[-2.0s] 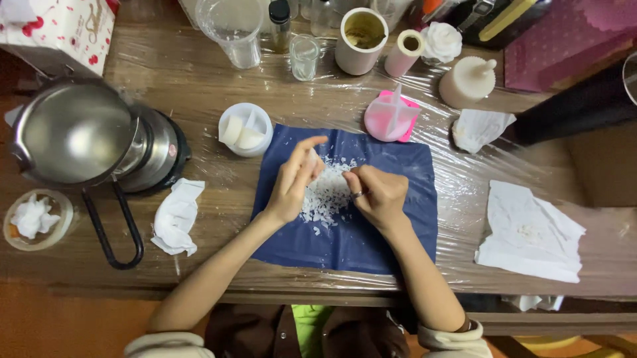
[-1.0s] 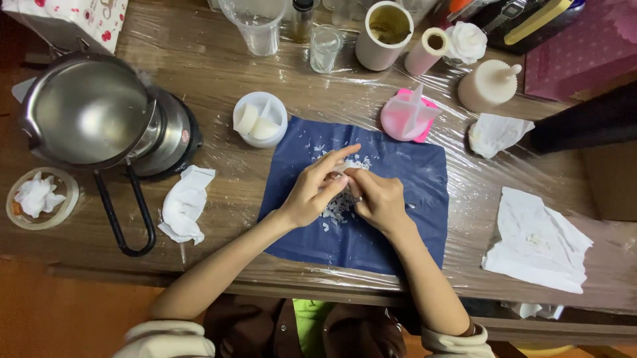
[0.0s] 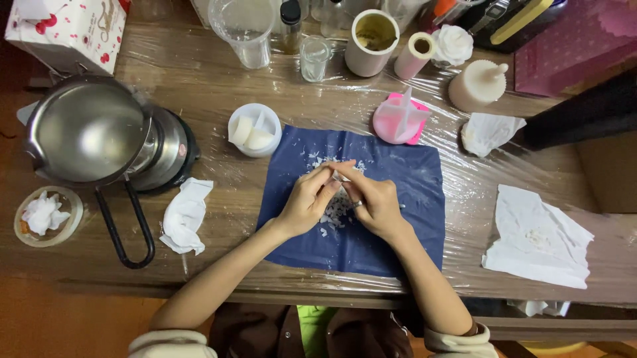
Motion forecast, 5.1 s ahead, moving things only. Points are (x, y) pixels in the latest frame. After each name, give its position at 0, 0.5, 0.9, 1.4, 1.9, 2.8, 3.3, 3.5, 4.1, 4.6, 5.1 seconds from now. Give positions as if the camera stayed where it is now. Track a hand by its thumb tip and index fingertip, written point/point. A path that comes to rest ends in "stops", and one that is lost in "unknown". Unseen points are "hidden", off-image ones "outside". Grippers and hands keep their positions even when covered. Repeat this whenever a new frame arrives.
thin metal craft knife: (343, 180) (343, 174) (343, 169) (338, 164) (340, 169) (344, 176) (348, 172) (348, 173) (368, 203) (364, 218) (321, 230)
left hand: (341, 176)/(352, 177) (332, 173)/(343, 165) (325, 167)/(334, 171) (318, 156)/(329, 171) (319, 155)/(331, 162) (318, 164)/(330, 161) (324, 171)/(338, 155) (330, 183)/(331, 161) (324, 168)/(329, 181) (327, 169)/(323, 179) (325, 172)/(336, 167)
right hand: (345, 187)/(333, 171) (349, 181)/(348, 162) (358, 179)/(346, 172) (354, 177)/(343, 165) (386, 181)/(385, 171) (352, 183)/(351, 180) (358, 179)/(353, 177) (357, 183)/(351, 175) (373, 206)/(367, 206) (368, 220)/(367, 210) (334, 231)/(339, 222)

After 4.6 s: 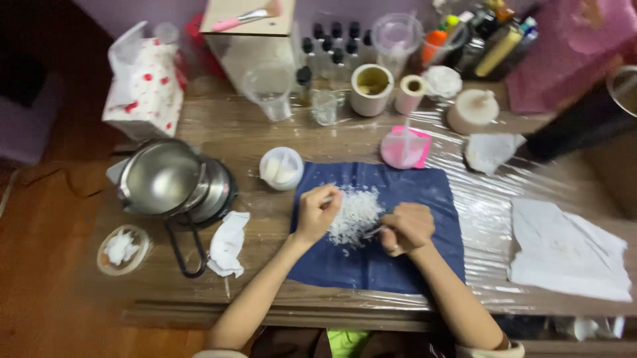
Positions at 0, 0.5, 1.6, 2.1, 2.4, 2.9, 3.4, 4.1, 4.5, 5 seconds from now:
small white wax piece: hidden hidden hidden hidden hidden hidden (344, 185) (349, 199) (350, 205) (350, 209)
thin metal craft knife: (376, 231) (339, 243) hidden hidden hidden (361, 181) (362, 197) (357, 213) (357, 219) (356, 218)
left hand: (341, 192)/(339, 201) (338, 192)/(346, 188) (360, 219)/(366, 223) outside (446, 329)/(460, 332) (330, 167)/(338, 162) (347, 188)/(361, 179) (361, 208)/(358, 196) (363, 217)/(360, 202) (361, 218)/(357, 210)
right hand: (379, 232)/(379, 225) (349, 242)/(354, 236) (481, 137)/(457, 136) outside outside (377, 186)/(364, 180) (371, 200)/(365, 195) (361, 214)/(360, 223) (361, 219)/(362, 230) (361, 219)/(363, 230)

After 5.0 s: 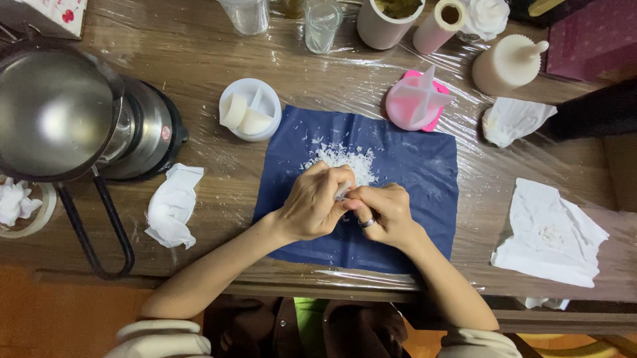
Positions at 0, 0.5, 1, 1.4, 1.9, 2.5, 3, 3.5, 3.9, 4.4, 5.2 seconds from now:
small white wax piece: (342, 189) (337, 191) (329, 196) (324, 165) (326, 159) (339, 182) (340, 186) (337, 193) (333, 196) (322, 184) (317, 159)
thin metal craft knife: (346, 198) (347, 193) (347, 188) (348, 184) (355, 176) (345, 196) (344, 196) (344, 195) (343, 195) (357, 182) (375, 149)
left hand: (357, 206)/(351, 190) (358, 205)/(343, 196) (361, 197)/(337, 196) (342, 172)/(335, 173) (345, 178)/(337, 165) (358, 201)/(349, 185) (357, 205)/(346, 189) (359, 205)/(341, 198) (362, 206)/(338, 200) (357, 189)/(330, 190) (354, 170)/(326, 168)
right hand: (354, 202)/(353, 212) (354, 200)/(349, 207) (360, 195)/(351, 199) (357, 185)/(356, 186) (369, 183)/(361, 180) (352, 201)/(348, 210) (351, 200)/(349, 211) (352, 200)/(347, 204) (353, 199)/(348, 203) (364, 187)/(361, 187) (387, 156)/(386, 158)

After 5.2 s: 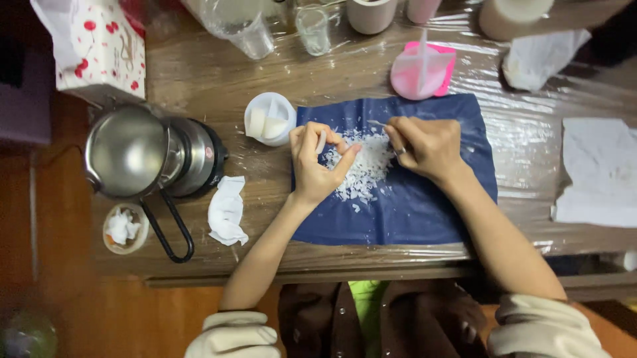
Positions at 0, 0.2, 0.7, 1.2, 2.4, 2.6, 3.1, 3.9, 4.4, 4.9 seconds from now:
small white wax piece: (321, 142) (337, 147) hidden hidden (354, 149) (353, 155) (350, 155) (349, 156) stops
thin metal craft knife: (378, 123) (383, 121) (380, 125) (365, 144) (364, 153) (361, 160) (356, 160) stops
left hand: (358, 145)/(331, 149) (343, 146)/(339, 156) (356, 137)/(361, 141) (349, 141)/(355, 121) (365, 159)/(367, 142) (363, 158)/(363, 147) (362, 157)/(368, 135) (364, 165)/(362, 154) (367, 165)/(356, 163) (366, 164)/(353, 167)
right hand: (390, 126)/(391, 129) (397, 124)/(392, 125) (392, 130)/(394, 133) (382, 145)/(376, 146) (372, 159)/(369, 163) (371, 162)/(369, 169) (368, 163)/(362, 166) (366, 167)/(359, 173) (366, 166)/(362, 168) (367, 165)/(362, 167)

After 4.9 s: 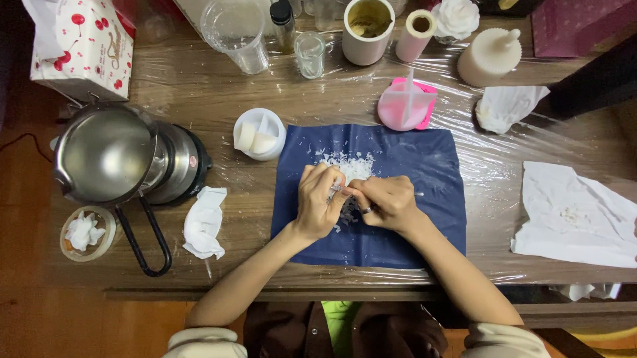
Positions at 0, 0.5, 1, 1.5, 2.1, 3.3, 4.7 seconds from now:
small white wax piece: (335, 185) (332, 184) (332, 175) (329, 182) (318, 179) (324, 169) (336, 178)
thin metal craft knife: (343, 188) (350, 179) (343, 185) (340, 186) (355, 171) (352, 179) (350, 177)
left hand: (353, 190)/(340, 191) (351, 182)/(334, 194) (352, 185)/(337, 184) (348, 184)/(335, 191) (340, 173)/(324, 189) (347, 183)/(332, 182) (355, 182)/(353, 145)
right hand: (353, 190)/(348, 191) (358, 182)/(353, 183) (352, 189)/(347, 193) (349, 188)/(345, 190) (362, 174)/(357, 177) (366, 178)/(361, 178) (361, 180)/(358, 181)

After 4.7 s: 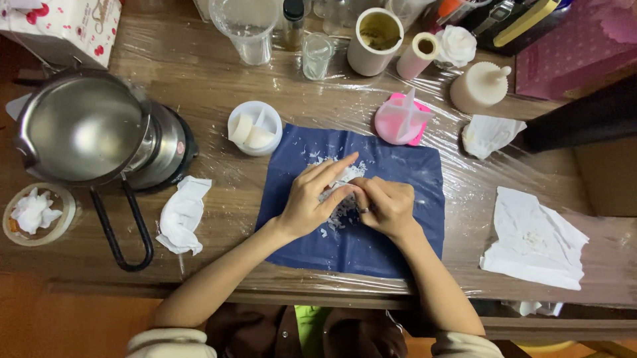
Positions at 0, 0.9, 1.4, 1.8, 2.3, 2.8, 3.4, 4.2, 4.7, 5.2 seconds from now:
small white wax piece: (336, 183) (336, 186) (336, 183) (339, 185) (336, 182) (331, 184) (313, 174) (315, 156) (315, 160) (328, 169)
thin metal craft knife: (346, 183) (339, 192) (340, 191) (342, 192) (340, 187) (342, 188) (343, 179) (369, 156) (368, 154) (356, 175)
left hand: (355, 188)/(358, 152) (347, 191)/(356, 166) (354, 191)/(356, 167) (354, 192)/(359, 168) (350, 188)/(342, 184) (351, 186)/(336, 189) (342, 173)/(322, 181) (332, 167)/(322, 160) (325, 166)/(319, 153) (335, 177)/(331, 166)
right hand: (357, 187)/(353, 187) (348, 194)/(342, 199) (348, 195)/(344, 197) (346, 194)/(341, 199) (350, 193)/(346, 195) (350, 191)/(347, 193) (352, 181)/(350, 184) (369, 164)/(376, 162) (367, 163)/(375, 160) (355, 180)/(358, 177)

